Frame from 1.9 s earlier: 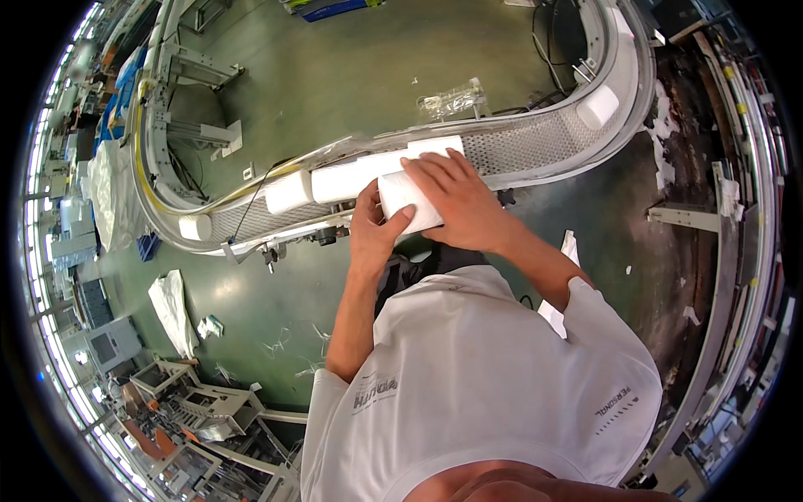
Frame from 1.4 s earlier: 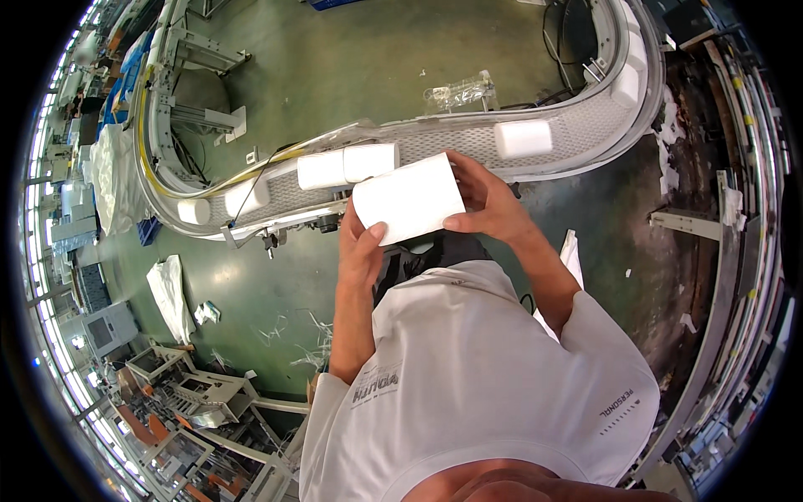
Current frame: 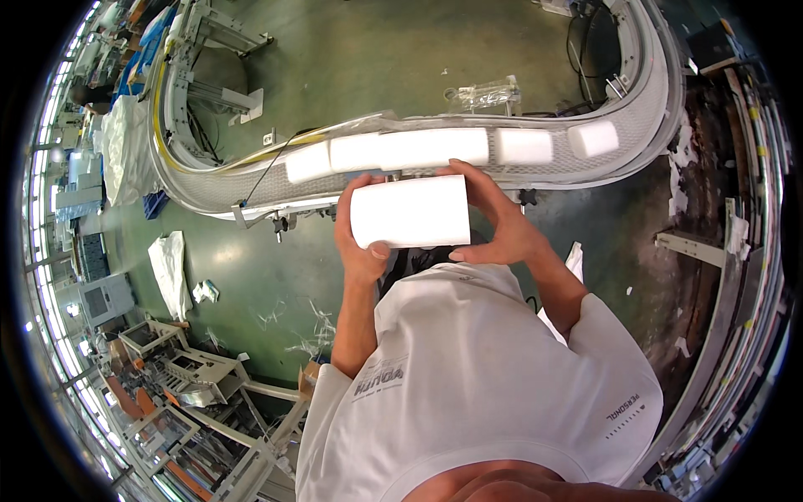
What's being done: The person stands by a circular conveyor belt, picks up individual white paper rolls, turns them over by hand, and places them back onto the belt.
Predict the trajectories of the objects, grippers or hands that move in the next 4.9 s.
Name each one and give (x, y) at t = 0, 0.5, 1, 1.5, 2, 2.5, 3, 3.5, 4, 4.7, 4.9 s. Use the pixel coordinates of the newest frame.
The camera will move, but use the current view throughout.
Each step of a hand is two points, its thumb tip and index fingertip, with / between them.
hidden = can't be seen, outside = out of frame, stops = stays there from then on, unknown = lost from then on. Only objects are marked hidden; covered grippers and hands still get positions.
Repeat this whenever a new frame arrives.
white paper roll: (410, 212) (441, 193) (504, 156) (417, 165) stops
left hand: (386, 248)/(363, 176) (398, 223)/(381, 183) (357, 271)/(362, 275) (366, 283)/(369, 293) (371, 285)/(372, 283) (383, 290)/(380, 287) (386, 280)/(380, 280) (402, 307)/(398, 305) (427, 288)/(425, 287) (463, 303)/(458, 300) (461, 295)/(452, 295)
right hand: (456, 252)/(453, 165) (473, 216)/(471, 163) (513, 159)/(521, 149) (524, 155)/(524, 153) (491, 165)/(490, 163) (484, 167)/(486, 164) (489, 215)/(485, 212) (518, 280)/(514, 279) (551, 261)/(547, 261) (565, 226)/(565, 229) (559, 224)/(559, 228)

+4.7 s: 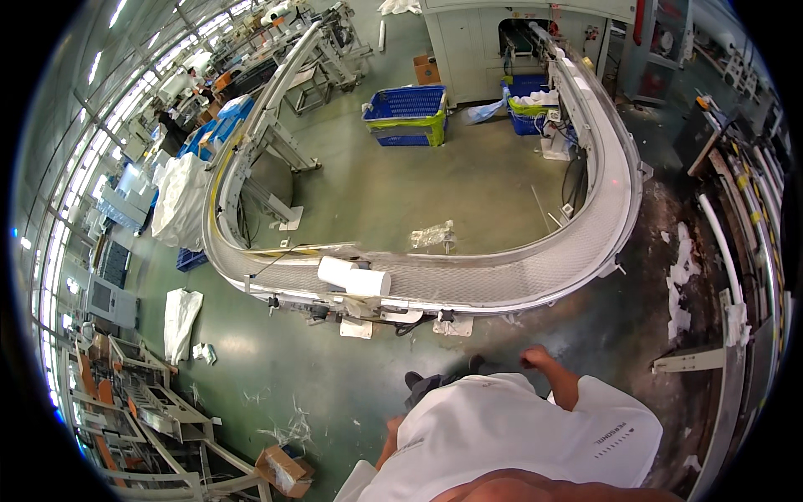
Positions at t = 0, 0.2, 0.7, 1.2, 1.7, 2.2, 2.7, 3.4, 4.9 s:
white paper roll: hidden (597, 100) (597, 100) (597, 100) (548, 254) (494, 293) (437, 324) (444, 326) (433, 341)
left hand: (408, 412)/(406, 411) (408, 406)/(403, 406) (404, 405)/(400, 403) (403, 414)/(400, 410) (400, 435)/(398, 434) (442, 359)/(417, 339) (436, 344)/(408, 321) (433, 351)/(397, 320) (385, 338)/(420, 318)
right hand: (519, 356)/(519, 359) (513, 353)/(513, 358) (514, 352)/(511, 351) (597, 239)/(608, 244) (548, 246)/(566, 260) (502, 285)/(497, 281) (460, 318)/(461, 299) (472, 318)/(460, 295) (431, 364)/(447, 301)

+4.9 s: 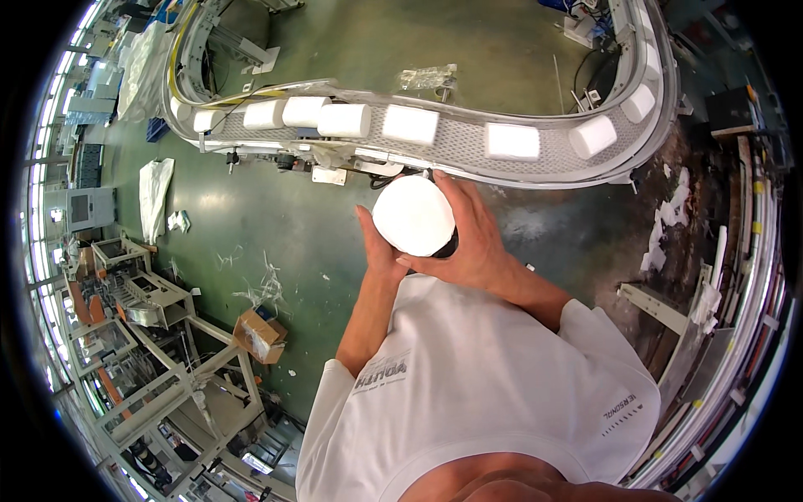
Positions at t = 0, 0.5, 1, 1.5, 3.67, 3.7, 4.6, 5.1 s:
white paper roll: (413, 216) (401, 214) (403, 215) (399, 218) (502, 150) (502, 150) (502, 150) hidden
white paper roll: hidden hidden hidden hidden (645, 117) (643, 121) (498, 169) (442, 196)
left hand: (353, 206)/(399, 182) (351, 210)/(386, 187) (352, 211)/(389, 188) (353, 218)/(382, 197) (346, 292)/(346, 293) (348, 295)/(347, 295) (480, 239)/(438, 174) (430, 238)/(416, 185)
right hand: (408, 256)/(441, 173) (472, 258)/(462, 201) (427, 240)/(424, 207) (500, 315)/(458, 298) (586, 136)/(615, 121) (589, 136)/(621, 120) (480, 220)/(536, 139) (471, 237)/(497, 150)

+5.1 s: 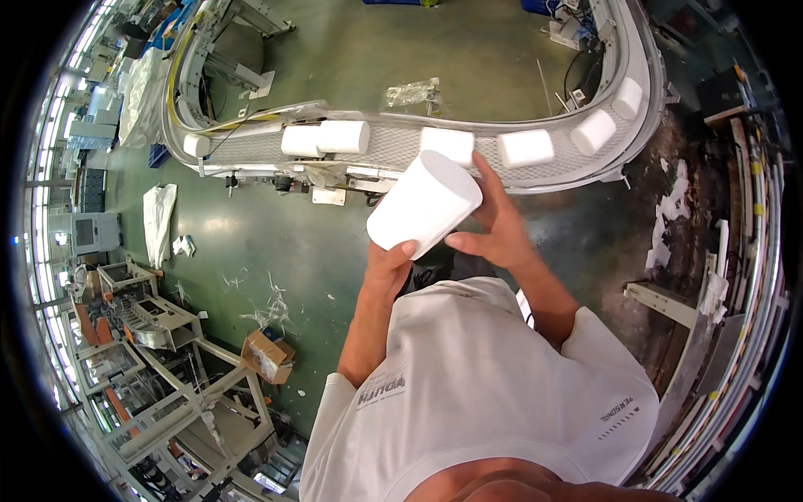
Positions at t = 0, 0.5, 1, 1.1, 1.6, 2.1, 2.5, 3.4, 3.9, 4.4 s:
white paper roll: (423, 205) (416, 228) (411, 238) (412, 230) (494, 159) (330, 135) stops
left hand: (414, 245)/(402, 197) (398, 266)/(400, 198) (394, 268)/(404, 201) (394, 264)/(401, 213) (382, 241)/(386, 238) (365, 302)/(365, 302) (367, 298)/(371, 297) (379, 302)/(373, 296) (372, 296)/(370, 298) (374, 297)/(371, 294)
right hand: (452, 242)/(474, 156) (423, 269)/(454, 177) (420, 281)/(450, 186) (427, 272)/(456, 181) (498, 161)/(526, 147) (487, 167)/(507, 155) (485, 174)/(490, 167) (483, 181)/(484, 175) stops

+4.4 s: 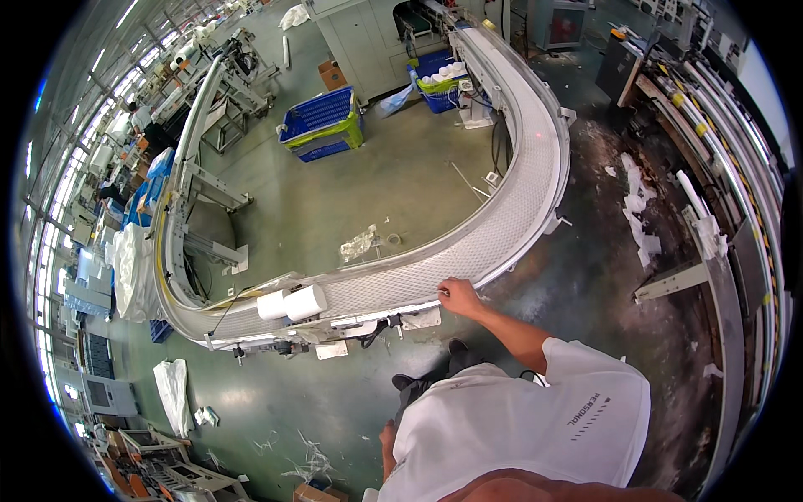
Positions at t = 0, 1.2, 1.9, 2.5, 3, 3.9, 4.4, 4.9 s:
white paper roll: hidden hidden (517, 81) (538, 155) (508, 173) (414, 196) (402, 207) (398, 209)
short white paper roll: hidden hidden (528, 100) (528, 100) (491, 235) (395, 255) (369, 270) (361, 278)
left hand: (397, 421)/(395, 420) (396, 419)/(391, 416) (382, 381)/(386, 386) (493, 238)/(475, 232) (498, 252)/(479, 251) (370, 283)/(383, 256) (346, 292)/(363, 256) (337, 304)/(354, 260)
right hand: (441, 293)/(441, 289) (444, 293)/(444, 289) (517, 201)/(520, 195) (537, 164)/(543, 170) (508, 191)/(508, 196) (428, 219)/(433, 198) (425, 215)/(424, 200) (426, 214)/(419, 200)

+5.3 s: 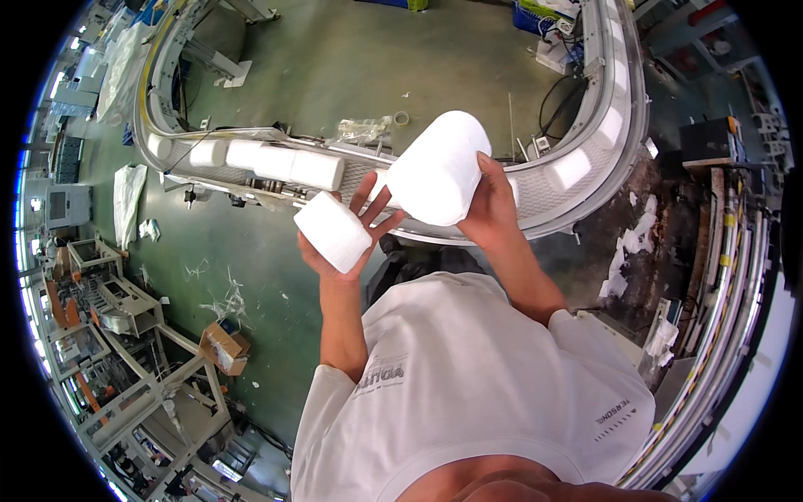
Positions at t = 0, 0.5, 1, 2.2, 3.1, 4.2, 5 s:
white paper roll: (439, 168) (451, 166) (464, 158) (495, 174) (450, 179) (453, 171) (480, 174)
short white paper roll: (333, 232) (334, 229) (354, 228) (388, 200) (336, 225) (379, 194) (389, 198)
left hand: (294, 231)/(337, 193) (300, 228)/(338, 195) (322, 213)/(349, 190) (377, 210)/(375, 181) (343, 211)/(368, 192) (368, 213)/(361, 180) (359, 226)/(347, 193)
right hand: (483, 156)/(448, 145) (488, 150)/(448, 141) (440, 200)/(501, 133) (524, 173)/(506, 160) (493, 165)/(460, 154) (493, 164)/(467, 154) (483, 180)/(473, 172)

